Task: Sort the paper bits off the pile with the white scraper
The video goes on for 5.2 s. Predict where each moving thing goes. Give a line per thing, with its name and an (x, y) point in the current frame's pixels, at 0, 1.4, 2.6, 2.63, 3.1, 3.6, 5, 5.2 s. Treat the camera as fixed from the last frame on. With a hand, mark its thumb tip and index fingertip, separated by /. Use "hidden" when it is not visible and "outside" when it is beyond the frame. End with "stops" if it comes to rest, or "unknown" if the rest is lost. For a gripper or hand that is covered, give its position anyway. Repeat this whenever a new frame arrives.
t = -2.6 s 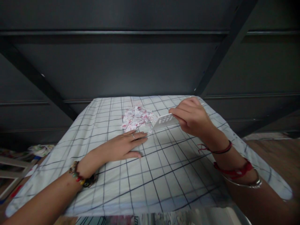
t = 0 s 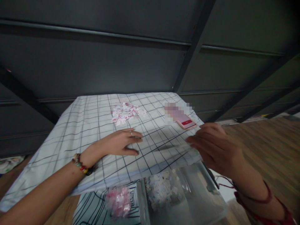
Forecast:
white slotted plastic scraper: (179, 149) (147, 111) (147, 112) (147, 111) (144, 113) (145, 111) (144, 111) (141, 115)
left hand: (138, 155)/(143, 143) (135, 136)/(137, 131) (133, 134)/(137, 131) stops
right hand: (193, 143)/(184, 145) (152, 103)/(149, 104) (152, 104)/(148, 106) (152, 104)/(149, 106) (151, 105)/(148, 108) (152, 104)/(149, 105) (152, 104)/(149, 107) (152, 106)/(148, 109)

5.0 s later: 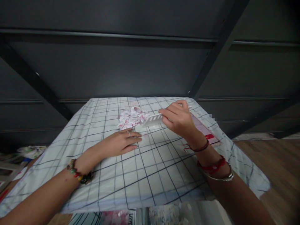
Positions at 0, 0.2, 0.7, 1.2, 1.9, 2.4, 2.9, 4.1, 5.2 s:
white slotted plastic scraper: (153, 121) (149, 125) (155, 124) (168, 126) (200, 195) (210, 188) (157, 133) (123, 181) (142, 134)
left hand: (137, 146)/(143, 142) (137, 144)/(141, 142) (133, 144)/(136, 146) (133, 147)/(138, 146) (143, 178)/(150, 173) (142, 170)/(148, 167) (132, 154)/(137, 151) (84, 202)/(102, 172) (90, 176)/(105, 160)
right hand: (163, 113)/(159, 116) (162, 116)/(158, 119) (164, 116)/(159, 119) (182, 123)/(177, 122) (226, 198)/(214, 197) (234, 191)/(215, 182) (172, 129)/(164, 131) (151, 178)/(141, 179) (153, 130)/(147, 127)

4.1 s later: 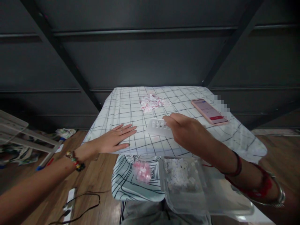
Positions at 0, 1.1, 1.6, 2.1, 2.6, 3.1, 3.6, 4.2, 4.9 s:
white slotted plastic scraper: (158, 127) (167, 104) (155, 102) (157, 104) (159, 103) (158, 105) (164, 105) stops
left hand: (129, 146)/(137, 131) (133, 130)/(138, 124) (145, 119)/(139, 104) stops
right hand: (177, 123)/(169, 127) (176, 100)/(171, 100) (166, 97)/(158, 98) (168, 100)/(161, 102) (170, 99)/(162, 101) (171, 100)/(164, 102) (175, 99)/(170, 103) (175, 100)/(172, 104) (175, 100)/(171, 106)

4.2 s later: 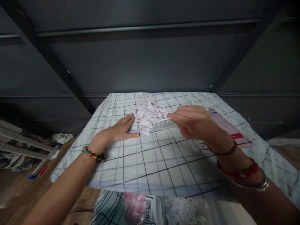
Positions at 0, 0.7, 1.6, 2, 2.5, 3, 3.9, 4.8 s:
white slotted plastic scraper: (163, 124) (161, 123) (166, 127) (162, 127) (159, 137) (170, 155) (173, 130) (166, 118)
small bunch of white paper bits: hidden hidden (152, 140) (152, 145) (152, 149) (157, 166) hidden hidden
right hand: (180, 118)/(174, 123) (179, 119)/(174, 125) (180, 121)/(178, 127) (178, 122)/(174, 129) (174, 125)/(169, 133) (193, 142)/(182, 151) (193, 126)/(179, 126) (179, 114)/(170, 116)

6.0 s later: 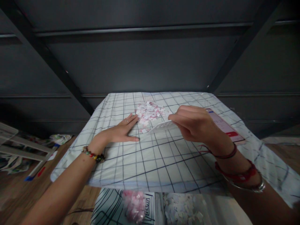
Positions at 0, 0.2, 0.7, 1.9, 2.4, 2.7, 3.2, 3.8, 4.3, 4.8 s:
white slotted plastic scraper: (163, 126) (158, 127) (166, 126) (157, 124) (158, 127) (159, 129) (162, 134) (167, 143) (176, 157) (216, 194)
white paper square: hidden (144, 132) (144, 132) (144, 132) (145, 136) (145, 137) (148, 147) (153, 156) (163, 175) hidden
right hand: (178, 121)/(173, 127) (177, 122)/(173, 128) (181, 120)/(179, 128) (174, 121)/(168, 126) (176, 122)/(172, 128) (177, 123)/(171, 129) (178, 126)/(174, 132) (181, 134)/(178, 139) (194, 153)/(186, 152) (253, 202)/(230, 197)

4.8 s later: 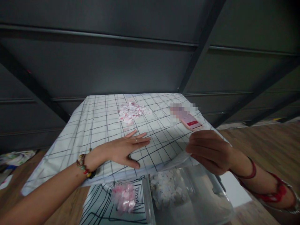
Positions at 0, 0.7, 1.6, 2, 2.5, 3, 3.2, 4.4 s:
white slotted plastic scraper: (178, 156) (149, 118) (139, 117) (141, 114) (135, 119) (128, 127) (132, 128) (108, 185)
small bunch of pink paper bits: (128, 125) (128, 125) (128, 125) (128, 125) (128, 125) (126, 131) (125, 137) hidden
left hand: (139, 171)/(152, 142) (126, 140)/(125, 116) (123, 138)/(119, 118) (124, 138)/(119, 118) (123, 139)/(120, 118) (116, 142)/(114, 117) (114, 143)/(114, 117) (106, 167)/(121, 130)
right hand: (195, 153)/(185, 155) (158, 113)/(157, 116) (147, 110)/(144, 113) (149, 109)/(146, 111) (143, 115)/(141, 117) (138, 120)/(136, 125) (142, 120)/(141, 125) (119, 180)/(121, 181)

